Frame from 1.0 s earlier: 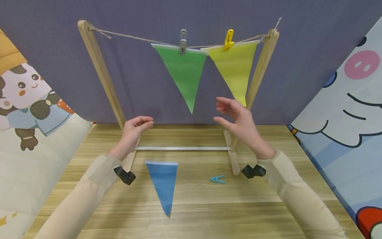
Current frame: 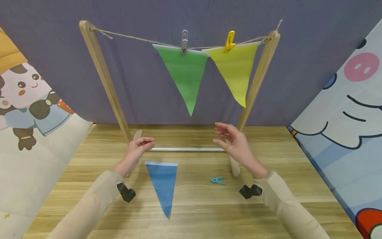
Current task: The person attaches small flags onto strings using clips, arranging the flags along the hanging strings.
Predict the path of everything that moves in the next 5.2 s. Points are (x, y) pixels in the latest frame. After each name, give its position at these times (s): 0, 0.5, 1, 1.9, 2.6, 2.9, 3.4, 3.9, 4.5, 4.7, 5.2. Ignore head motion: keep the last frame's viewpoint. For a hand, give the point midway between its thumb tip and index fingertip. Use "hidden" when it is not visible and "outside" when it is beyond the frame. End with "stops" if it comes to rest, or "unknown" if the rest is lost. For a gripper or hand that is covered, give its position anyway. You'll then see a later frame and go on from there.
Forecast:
blue triangular flag: (164, 181) (164, 181) (164, 181) (164, 181) (164, 181) (168, 175) (171, 171) (170, 167) (169, 161) (169, 161) (170, 158)
light blue clothespin: (217, 181) (217, 181) (217, 181) (217, 181) (217, 181) (218, 181) (217, 179) (216, 169) (216, 156) (215, 153) (210, 146)
left hand: (155, 142) (154, 148) (154, 156) (148, 163) (146, 165) (146, 166) (148, 167) (152, 156) (151, 150) (151, 149) (152, 147)
right hand: (216, 134) (218, 142) (218, 152) (222, 173) (223, 180) (224, 183) (224, 182) (222, 174) (222, 160) (221, 156) (216, 148)

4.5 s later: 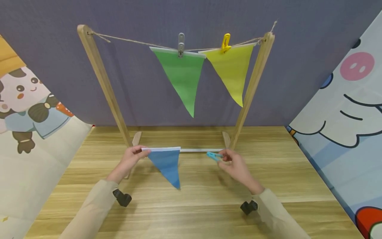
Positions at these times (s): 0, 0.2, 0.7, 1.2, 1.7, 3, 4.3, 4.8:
blue triangular flag: (168, 162) (168, 162) (168, 158) (167, 154) (165, 147) (161, 122) (156, 87) (150, 78)
light blue clothespin: (214, 156) (213, 153) (208, 146) (200, 136) (195, 127) (185, 104) (170, 75) (164, 60)
left hand: (150, 151) (150, 150) (151, 148) (149, 143) (146, 138) (138, 110) (129, 73) (123, 59)
right hand: (221, 160) (220, 157) (214, 149) (208, 139) (203, 129) (193, 106) (181, 74) (174, 57)

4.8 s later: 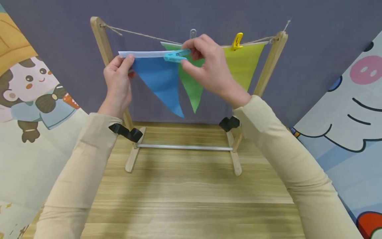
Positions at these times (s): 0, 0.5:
light blue clothespin: (176, 56) (175, 41)
left hand: (134, 54) (132, 44)
right hand: (185, 53) (179, 30)

